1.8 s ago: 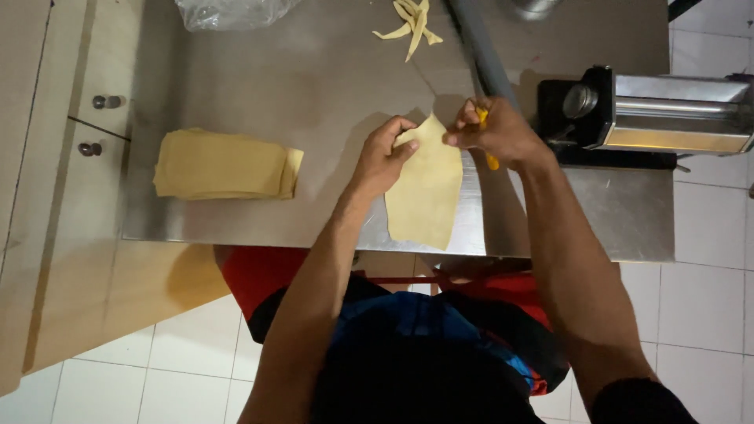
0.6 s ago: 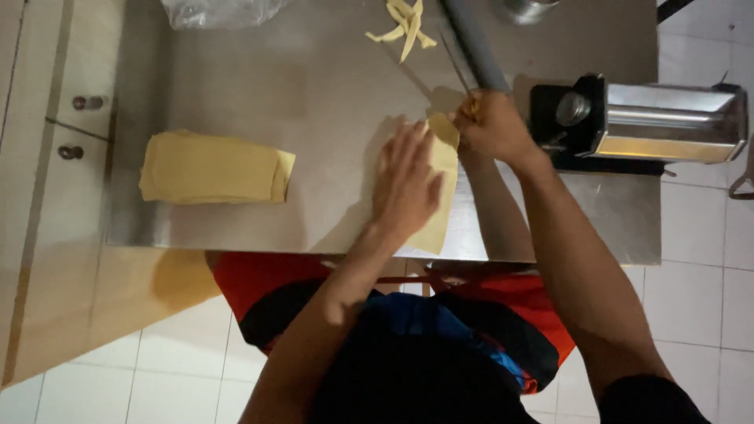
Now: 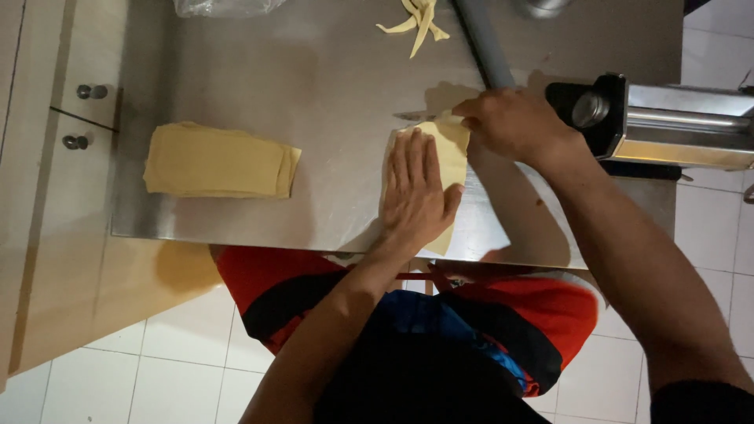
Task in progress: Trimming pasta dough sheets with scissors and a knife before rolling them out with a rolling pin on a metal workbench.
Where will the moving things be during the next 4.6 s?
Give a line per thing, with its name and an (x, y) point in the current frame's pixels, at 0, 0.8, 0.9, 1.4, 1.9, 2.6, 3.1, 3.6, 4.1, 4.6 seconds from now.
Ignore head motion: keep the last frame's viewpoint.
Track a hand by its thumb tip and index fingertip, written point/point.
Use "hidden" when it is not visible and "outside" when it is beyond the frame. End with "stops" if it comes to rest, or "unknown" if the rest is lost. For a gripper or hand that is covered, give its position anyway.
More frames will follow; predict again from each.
yellow-handled knife: (462, 115) (480, 135) (485, 137) (513, 143) (553, 145) (458, 106) (453, 53) (489, 48) (521, 43) hidden
small dough offcut: hidden hidden hidden (446, 123) (446, 123) (444, 122) (441, 101) (446, 55) (450, 11) (450, 11)
left hand: (461, 186)/(432, 140) (458, 185)/(425, 144) (459, 185)/(425, 144) (459, 184)/(437, 139) (459, 184)/(439, 140) (459, 182)/(439, 139) (459, 183)/(439, 138) (460, 184)/(440, 139) (461, 184)/(440, 134) (441, 166)/(428, 128)
right hand: (466, 122)/(464, 121) (496, 134)/(511, 151) (503, 135)/(519, 153) (535, 155)/(514, 152) (563, 156)/(553, 149) (467, 122)/(465, 119) (451, 79)/(459, 81) unknown

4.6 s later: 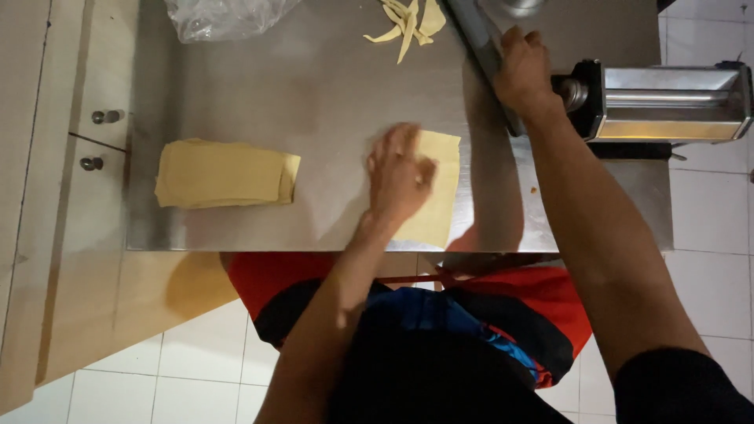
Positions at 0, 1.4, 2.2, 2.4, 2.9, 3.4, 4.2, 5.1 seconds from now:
gray rolling pin: (487, 49) (423, 209) (440, 165) (439, 157) (447, 140) (442, 134) (442, 116) (436, 153)
left hand: (435, 164)/(420, 129) (382, 226)/(377, 213) (369, 150)/(372, 149) (371, 133)/(375, 129) (388, 130)/(387, 129) (384, 105)/(383, 107) (396, 51)/(396, 53) (382, 143)/(381, 132)
right hand: (509, 71)/(507, 46) (462, 252)/(477, 213) (457, 201)/(465, 168) (457, 182)/(472, 141) (487, 133)/(492, 129) (480, 128)/(485, 115) (487, 88)/(493, 94) (471, 165)/(479, 126)

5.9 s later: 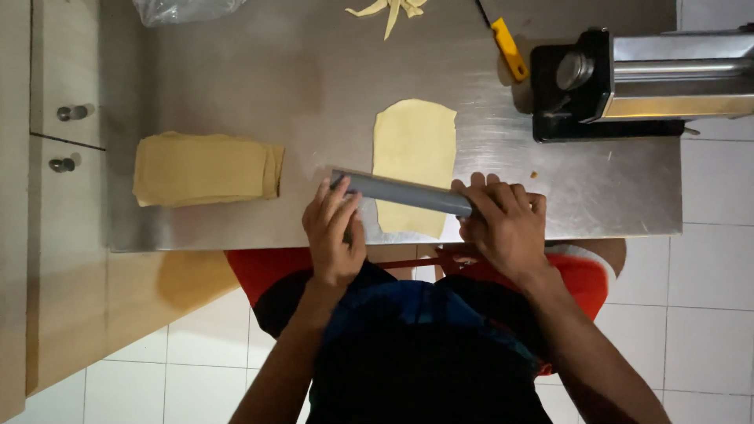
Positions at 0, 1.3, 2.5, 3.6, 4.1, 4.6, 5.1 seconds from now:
gray rolling pin: (426, 198) (501, 123) (500, 141) (500, 141) (500, 141) (505, 126) (446, 186)
left hand: (354, 213)/(356, 189) (427, 157)/(398, 109) (437, 145)/(425, 104) (407, 184)/(379, 138) (408, 212)/(375, 167) (408, 205)/(377, 160) (350, 186)/(328, 155)
right hand: (466, 217)/(467, 190) (489, 123)/(516, 80) (424, 139)/(422, 104) (411, 162)/(425, 110) (409, 162)/(420, 117) (492, 164)/(508, 131) (474, 211)/(460, 180)

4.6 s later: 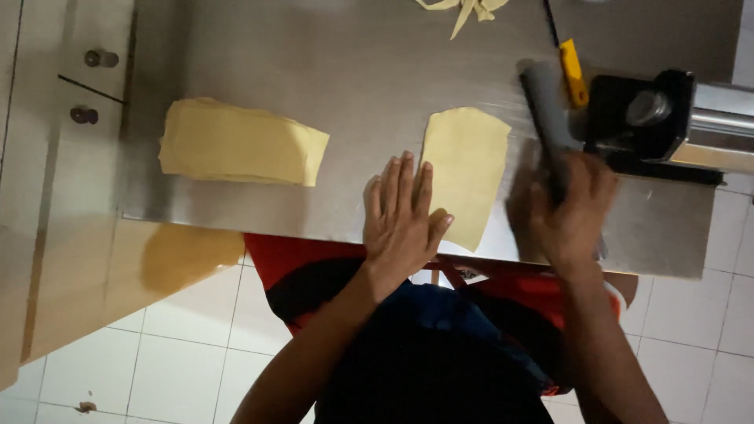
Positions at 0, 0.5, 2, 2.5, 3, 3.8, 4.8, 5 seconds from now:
gray rolling pin: (561, 151) (491, 202) (465, 164) (474, 147) (478, 140) (491, 132) (510, 119) (517, 118)
left hand: (453, 216)/(428, 165) (404, 190)/(383, 153) (409, 133)/(418, 111) (409, 100)/(418, 77) (417, 81)/(422, 65) unknown
right hand: (538, 186)/(564, 156) (516, 231)/(509, 198) (489, 188)/(510, 146) (498, 166)/(516, 156) (498, 164)/(512, 137) (505, 147)/(524, 130) (506, 138)/(532, 105) (505, 137)/(537, 104)

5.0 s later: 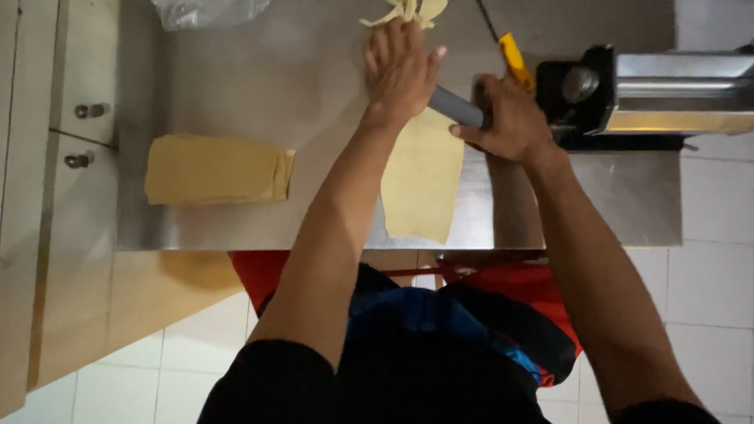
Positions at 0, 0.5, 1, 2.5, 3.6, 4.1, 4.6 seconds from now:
pale yellow dough sheet: (422, 173) (423, 173) (422, 171) (427, 193) (411, 139) (425, 177) (420, 180)
gray rolling pin: (457, 108) (461, 92) (471, 75) (480, 72) stops
left hand: (439, 45)/(414, 30) (425, 118)/(410, 105) (419, 114)/(407, 101) (442, 163)/(440, 146) (410, 131)/(396, 123) (373, 230)/(362, 195) (377, 199)/(396, 179)
right hand: (453, 128)/(479, 94) (461, 115)/(478, 89) (474, 101)/(491, 80) (479, 94)/(497, 75) (443, 179)/(418, 209) (531, 156)/(443, 135) (531, 167)/(440, 137)

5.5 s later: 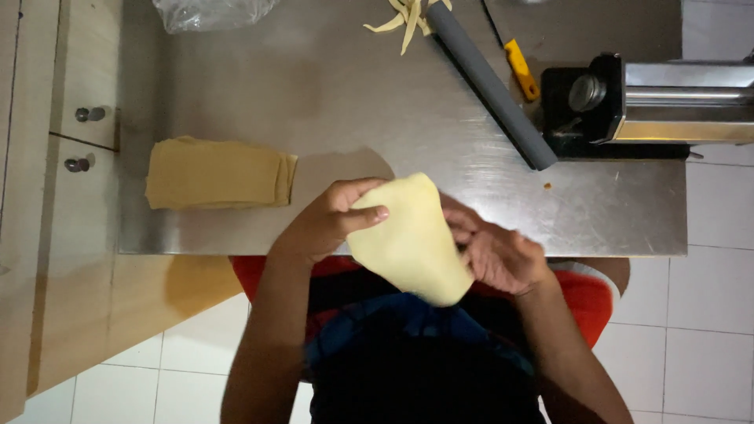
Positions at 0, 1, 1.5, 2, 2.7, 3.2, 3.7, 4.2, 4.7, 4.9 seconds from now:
pale yellow dough sheet: (410, 238) (412, 170) (410, 172) (410, 159) (408, 160) (406, 163) stops
gray rolling pin: (490, 86) (490, 86) (490, 86) (490, 86) (490, 86) (490, 86) (490, 86) (486, 83) (421, 203) (422, 201)
left hand: (390, 212)/(403, 197) (389, 144)/(386, 145) (395, 165)/(369, 119) (389, 161)/(378, 105) (396, 177)/(363, 122) (390, 198)/(369, 159) (454, 168)/(442, 123) (463, 182)/(452, 135) (382, 192)/(372, 178) (374, 198)/(362, 187)
right hand: (521, 231)/(439, 211) (431, 170)/(426, 142) (416, 174)/(422, 133) (420, 187)/(431, 127) (422, 194)/(441, 139) (427, 198)/(442, 147) (490, 160)/(503, 144) (494, 118)/(507, 77) (441, 225)/(439, 179) (445, 226)/(443, 189)

